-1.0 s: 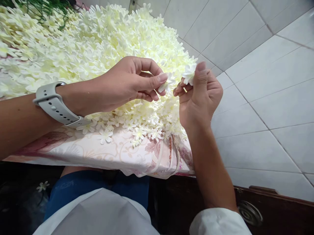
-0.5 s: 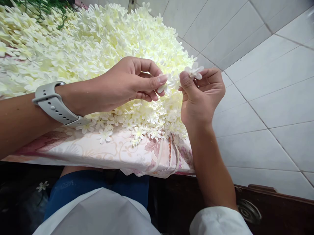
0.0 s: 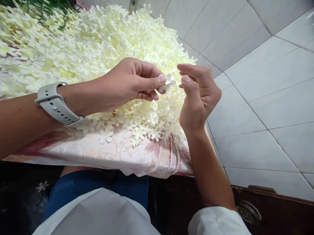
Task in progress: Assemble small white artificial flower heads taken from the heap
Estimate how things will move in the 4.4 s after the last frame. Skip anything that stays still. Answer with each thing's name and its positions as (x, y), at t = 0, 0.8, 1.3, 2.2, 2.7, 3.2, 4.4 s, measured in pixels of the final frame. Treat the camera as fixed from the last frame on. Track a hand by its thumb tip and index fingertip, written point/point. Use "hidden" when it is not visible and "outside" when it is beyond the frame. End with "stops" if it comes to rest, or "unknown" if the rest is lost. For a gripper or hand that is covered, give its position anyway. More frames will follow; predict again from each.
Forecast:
small white artificial flower head: (167, 83) (171, 82) (171, 82) (174, 83) (171, 81) (171, 83) (170, 83)
left hand: (179, 82)/(166, 92) (187, 87)/(162, 93) (182, 98)/(163, 92) (186, 97)/(164, 91) (177, 88)/(166, 88) (174, 83)/(167, 89) (179, 93)/(166, 92)
right hand: (182, 80)/(178, 71) (174, 82)/(173, 86) (171, 84)/(174, 89) (183, 74)/(181, 86) (185, 72)/(191, 78) (187, 74)/(174, 79) (183, 73)/(177, 78)

